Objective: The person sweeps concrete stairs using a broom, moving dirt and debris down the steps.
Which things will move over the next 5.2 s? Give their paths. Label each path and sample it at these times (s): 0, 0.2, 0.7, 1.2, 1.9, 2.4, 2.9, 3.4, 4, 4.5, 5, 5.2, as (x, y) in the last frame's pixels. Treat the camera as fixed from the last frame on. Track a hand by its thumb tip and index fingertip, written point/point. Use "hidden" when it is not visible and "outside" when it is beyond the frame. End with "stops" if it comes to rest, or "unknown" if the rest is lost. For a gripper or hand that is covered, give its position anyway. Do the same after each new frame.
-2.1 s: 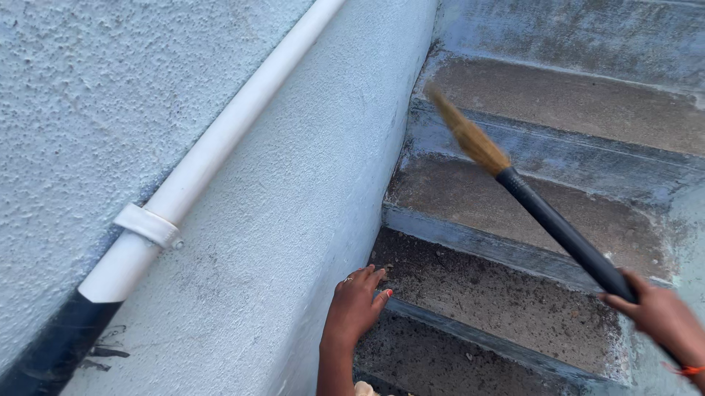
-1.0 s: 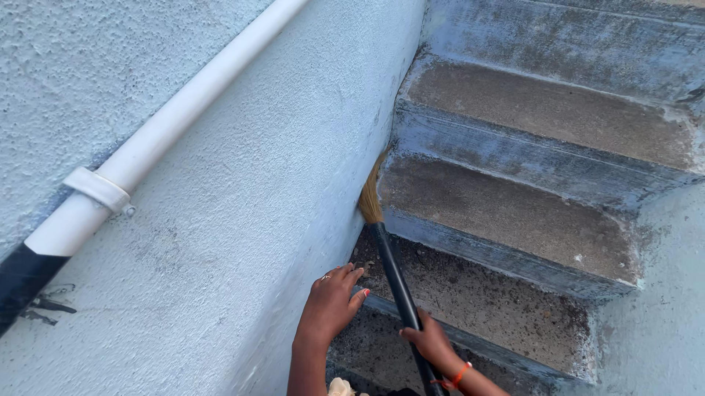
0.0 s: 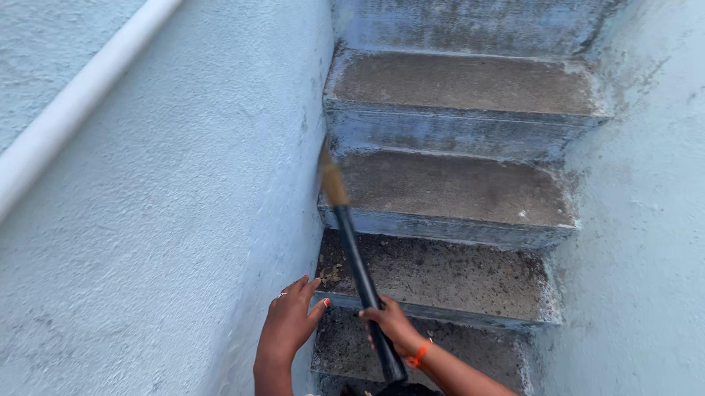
grass broom with black handle: (352, 251) (427, 245) (384, 255) (463, 258) (542, 282) (604, 312) (590, 311) (596, 316) (537, 290) (546, 265) (584, 279) (495, 259)
left hand: (327, 302)/(316, 280) (330, 301)/(319, 277) (362, 288)/(354, 263) (373, 286)/(365, 263) (396, 291)/(387, 265) (393, 291)/(384, 266) (396, 292)/(386, 267) (423, 299)/(416, 273) (426, 297)/(418, 272) (408, 297)/(399, 273) (382, 304)/(373, 281) (387, 302)/(378, 278)
right hand: (361, 313)/(366, 305) (425, 292)/(428, 294) (397, 310)/(400, 303) (452, 326)/(460, 319) (526, 333)/(519, 329) (581, 371)/(582, 370) (589, 393)/(616, 366) (585, 382)/(616, 351) (546, 363)/(554, 322) (539, 321)/(560, 292) (565, 337)/(584, 319) (492, 315)/(512, 284)

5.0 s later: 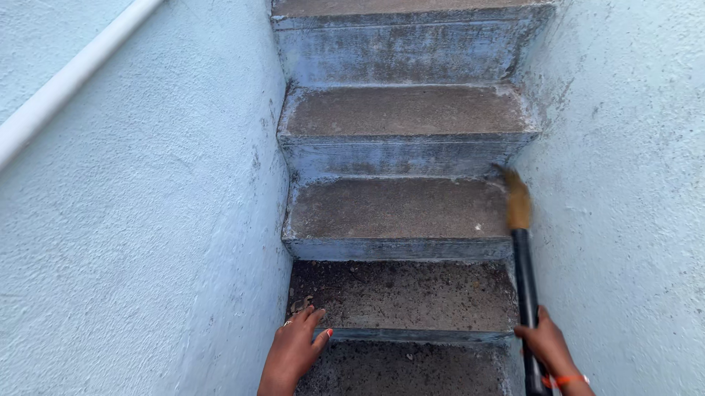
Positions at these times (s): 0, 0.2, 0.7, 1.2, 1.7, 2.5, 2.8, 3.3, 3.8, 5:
grass broom with black handle: (524, 273) (444, 267) (436, 256) (412, 267) (403, 294) (378, 312) (501, 301) (357, 312) (418, 301) (383, 274)
left hand: (328, 333)/(319, 311) (331, 331)/(323, 308) (306, 344)/(296, 320) (284, 345)/(273, 323) (286, 342)/(276, 321) (310, 322)/(303, 298) (347, 313)/(342, 287) (316, 322)/(308, 298) (324, 317)/(317, 295) (272, 327)/(263, 306)
right hand: (516, 334)/(532, 312) (449, 324)/(464, 289) (452, 323)/(463, 288) (484, 306)/(461, 275) (481, 284)/(443, 278) (434, 375)/(431, 334) (493, 353)/(500, 352) (398, 366)/(395, 329) (449, 374)/(451, 355) (448, 285)/(429, 263)

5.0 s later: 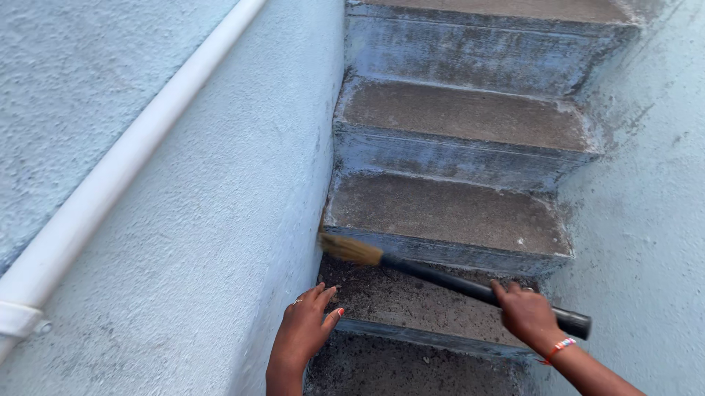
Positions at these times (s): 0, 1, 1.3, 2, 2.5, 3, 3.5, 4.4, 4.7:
grass broom with black handle: (441, 279) (439, 253) (491, 226) (524, 308) outside (407, 375) (378, 367) (381, 353) (364, 336)
left hand: (340, 313)/(330, 289) (345, 301)/(334, 278) (348, 301)/(338, 278) (390, 302)/(381, 276) (431, 313)/(424, 287) (372, 323)/(363, 298) (343, 316)/(337, 292) (316, 320)/(314, 297) (314, 323)/(312, 301)
right hand: (511, 304)/(493, 278) (502, 268)/(473, 250) (586, 233)/(568, 220) (536, 384)/(555, 364) outside outside outside outside (369, 379)/(371, 383)

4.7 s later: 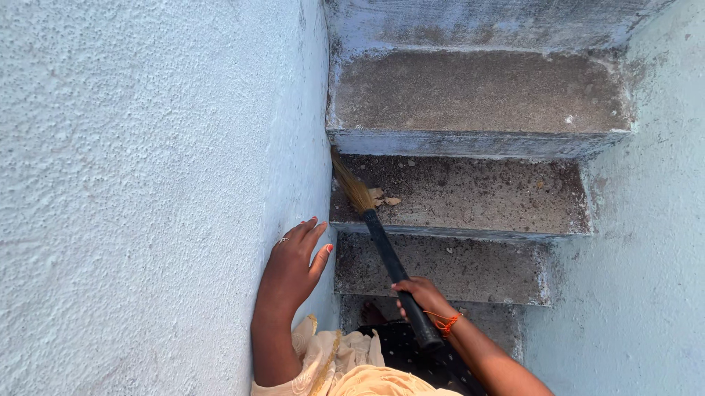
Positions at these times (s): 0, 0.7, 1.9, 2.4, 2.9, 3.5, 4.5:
grass broom with black handle: (384, 246) (406, 272) (505, 286) (407, 233) (407, 263) (595, 298) (569, 298)
bunch of dry leaves: (382, 198) (480, 220) (496, 254) stops
left hand: (329, 248)/(322, 225) (375, 264)/(363, 238) (349, 272)/(341, 242) (337, 275)/(334, 243) (354, 259)/(348, 228) (396, 270)/(386, 236) (461, 263)/(454, 228)
right hand: (394, 286)/(396, 289) (432, 319)/(437, 308) (505, 330)/(496, 331) (422, 266)/(418, 267) (434, 315)/(435, 317) (589, 357)/(581, 356) (584, 379)/(598, 360)

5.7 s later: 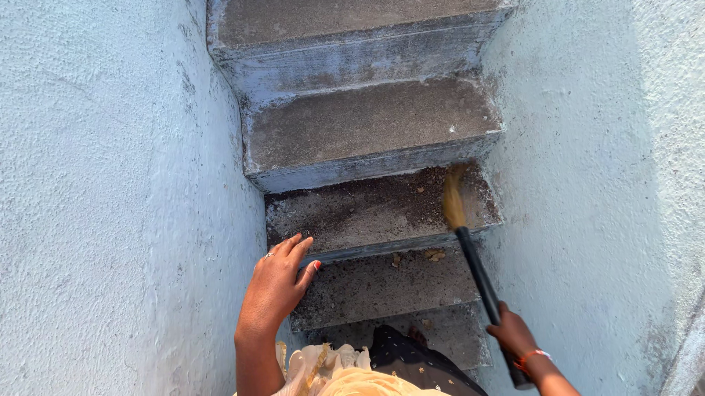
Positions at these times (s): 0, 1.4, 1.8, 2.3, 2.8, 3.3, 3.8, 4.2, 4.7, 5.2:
grass broom with black handle: (477, 268) (416, 322) (502, 281) (419, 259) (515, 278) (384, 308) (500, 272) (496, 273) (512, 270) (471, 281)
left hand: (317, 264)/(308, 238) (325, 252)/(316, 224) (316, 261)/(305, 233) (296, 268)/(284, 241) (291, 271)/(279, 247) (294, 270)/(283, 245) (306, 267)/(294, 242) (325, 258)/(315, 232) (319, 254)/(308, 229) (322, 253)/(312, 227)
right hand: (489, 329)/(500, 305) (483, 376)/(465, 345) (527, 351)/(541, 328) (434, 314)/(443, 280) (512, 335)/(523, 322) (450, 354)/(433, 321) (503, 330)/(521, 309) (498, 330)/(516, 304) (510, 343)/(532, 325) (497, 362)/(512, 331)

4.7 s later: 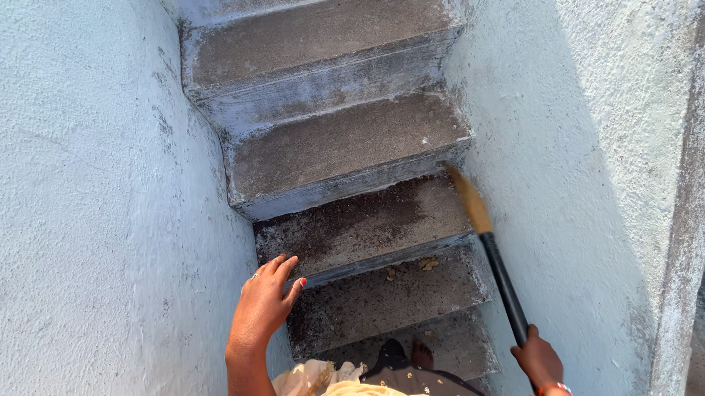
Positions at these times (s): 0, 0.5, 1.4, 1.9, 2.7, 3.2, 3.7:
grass broom with black handle: (500, 273) (463, 288) (505, 286) (478, 265) (461, 287) (345, 312) (342, 311)
left hand: (304, 282)/(292, 258) (307, 280)/(295, 255) (317, 277)/(306, 250) (316, 286)/(302, 262) (269, 323)/(253, 301) (232, 356)/(216, 334) (222, 370)/(200, 347)
right hand: (508, 347)/(527, 325) (498, 368)/(509, 334) (508, 365)/(524, 335) (484, 318)/(495, 301) (479, 361)/(494, 323) (409, 370)/(397, 327) (401, 357)/(399, 331)

